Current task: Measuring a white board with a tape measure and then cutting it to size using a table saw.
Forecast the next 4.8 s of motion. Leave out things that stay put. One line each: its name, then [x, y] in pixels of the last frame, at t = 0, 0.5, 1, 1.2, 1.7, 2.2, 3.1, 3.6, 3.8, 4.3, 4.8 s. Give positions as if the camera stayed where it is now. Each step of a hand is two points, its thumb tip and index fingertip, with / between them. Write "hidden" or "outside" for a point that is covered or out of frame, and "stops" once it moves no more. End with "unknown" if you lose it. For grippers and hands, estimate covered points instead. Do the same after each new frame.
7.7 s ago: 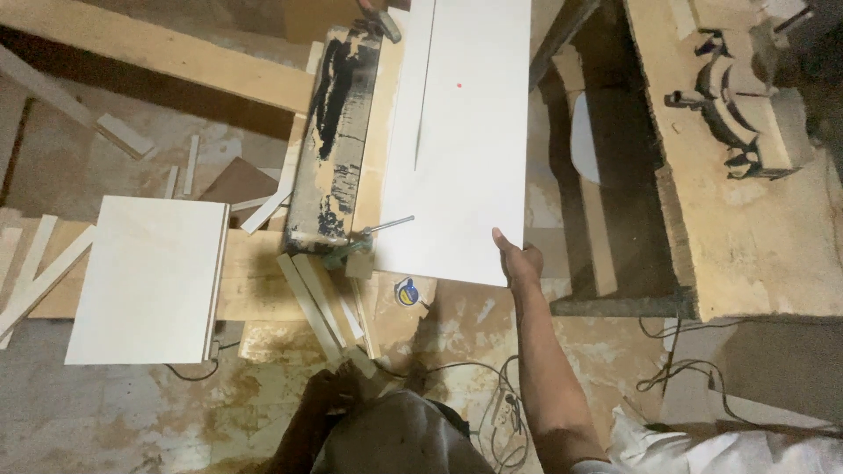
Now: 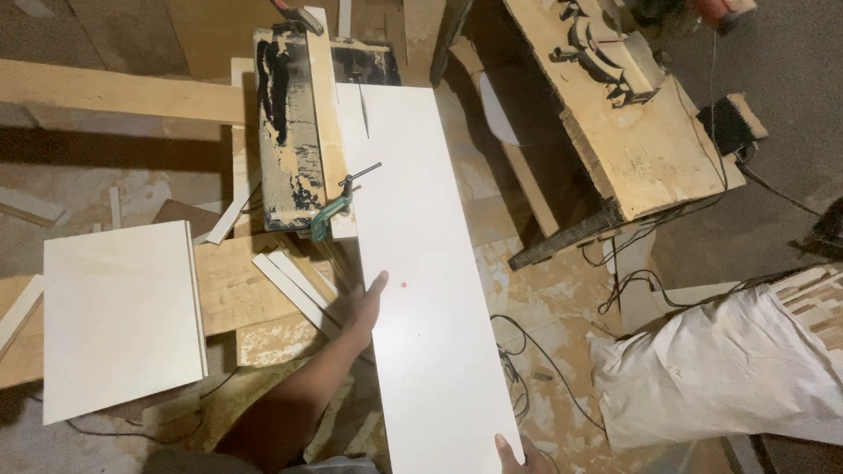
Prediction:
long white board: [424, 290] [423, 280] [419, 268] [418, 264] [413, 244] [406, 228] [403, 198] [397, 188] [401, 181] [406, 168] [402, 145]
left hand: [384, 272]/[369, 285] [383, 259]/[380, 269] [393, 316]/[367, 327] [395, 320]/[366, 328] [389, 295]/[369, 308] [385, 278]/[370, 288] [382, 244]/[361, 269] [381, 230]/[360, 249] [377, 231]/[360, 246] [390, 305]/[384, 317] [389, 266]/[371, 280]
right hand: [499, 431]/[505, 438] [497, 411]/[504, 422] [491, 393]/[498, 396] [489, 384]/[492, 391] [481, 362]/[489, 368] [477, 344]/[489, 351] [470, 307]/[475, 320] [466, 292]/[489, 309] [465, 288]/[474, 303] [464, 272]/[481, 285] [452, 259]/[465, 267]

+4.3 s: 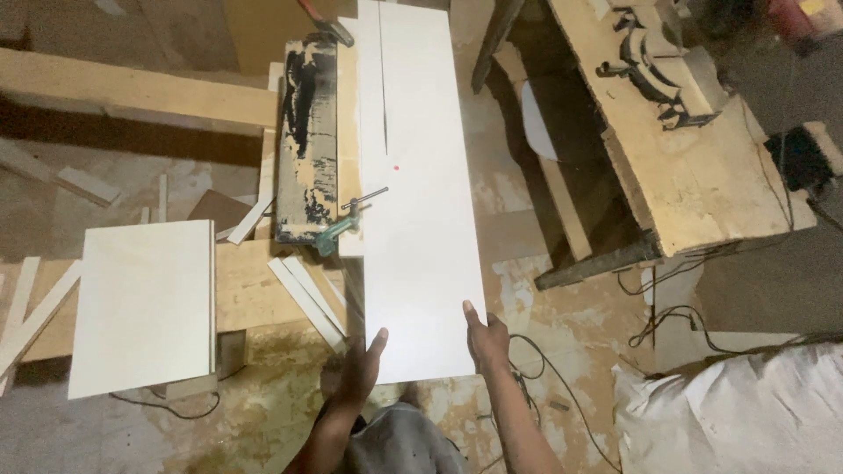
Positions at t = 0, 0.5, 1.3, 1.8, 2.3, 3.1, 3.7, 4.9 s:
long white board: [418, 187] [415, 164] [413, 133] [412, 115] [409, 93] [406, 80] [401, 47] [396, 15]
left hand: [384, 328]/[381, 337] [387, 288]/[372, 298] [384, 245]/[371, 262] [360, 265]/[353, 271] [297, 199]/[271, 192] [296, 192]/[279, 195] [299, 194]/[282, 195] [294, 188]/[283, 195]
right hand: [467, 300]/[488, 313] [456, 286]/[471, 293] [453, 252]/[468, 268] [453, 234]/[465, 252] [452, 211]/[466, 228] [457, 183]/[464, 203] [449, 156]/[463, 176] [441, 113]/[461, 135]

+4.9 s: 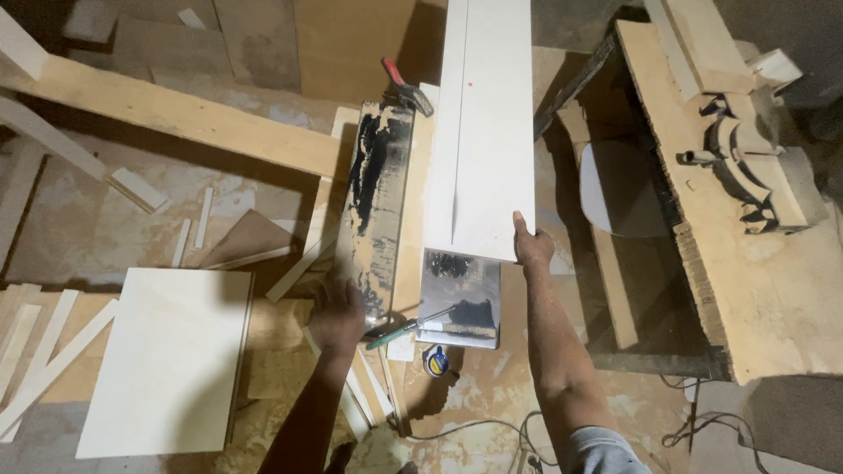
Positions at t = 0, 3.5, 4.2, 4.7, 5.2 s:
long white board: [485, 103] outside [456, 451] [459, 431] [461, 407]
left hand: [350, 282]/[337, 286] [438, 438]/[412, 423] [435, 435]/[411, 426] [432, 434]/[417, 427] [432, 440]/[415, 434]

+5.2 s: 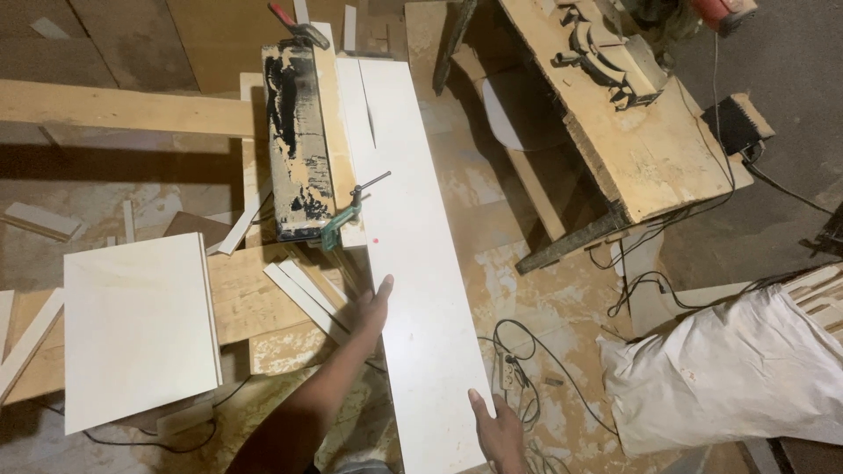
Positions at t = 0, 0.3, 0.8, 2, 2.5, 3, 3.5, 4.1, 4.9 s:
long white board: [408, 254] [404, 242] [393, 219] [383, 161] [384, 128] [378, 109] [374, 87] [368, 61] [363, 37]
left hand: [389, 275]/[379, 293] [387, 283]/[376, 300] [396, 324]/[379, 336] [387, 263]/[375, 278] [375, 224]/[364, 251] [287, 228]/[285, 238] [302, 198]/[278, 190] [301, 193]/[278, 188] [302, 183]/[279, 182]
right hand: [474, 388]/[495, 398] [468, 370]/[491, 381] [458, 338]/[478, 349] [437, 280]/[454, 286] [430, 238]/[452, 243] [424, 216]/[445, 222] [419, 192]/[440, 199] [413, 163]/[433, 173] [406, 132]/[427, 147]

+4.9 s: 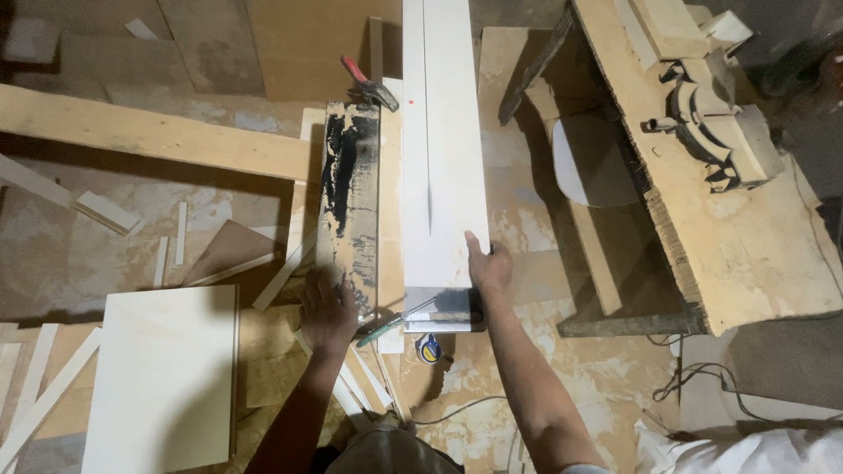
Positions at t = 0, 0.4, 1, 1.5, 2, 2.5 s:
long white board: [441, 121] [437, 108] [436, 86] [440, 87] [447, 95] [463, 174]
right hand: [471, 233]/[490, 245] [468, 212]/[488, 227] [468, 193]/[488, 209] [466, 187]/[489, 202] [467, 185]/[490, 199] [495, 289]/[513, 298]

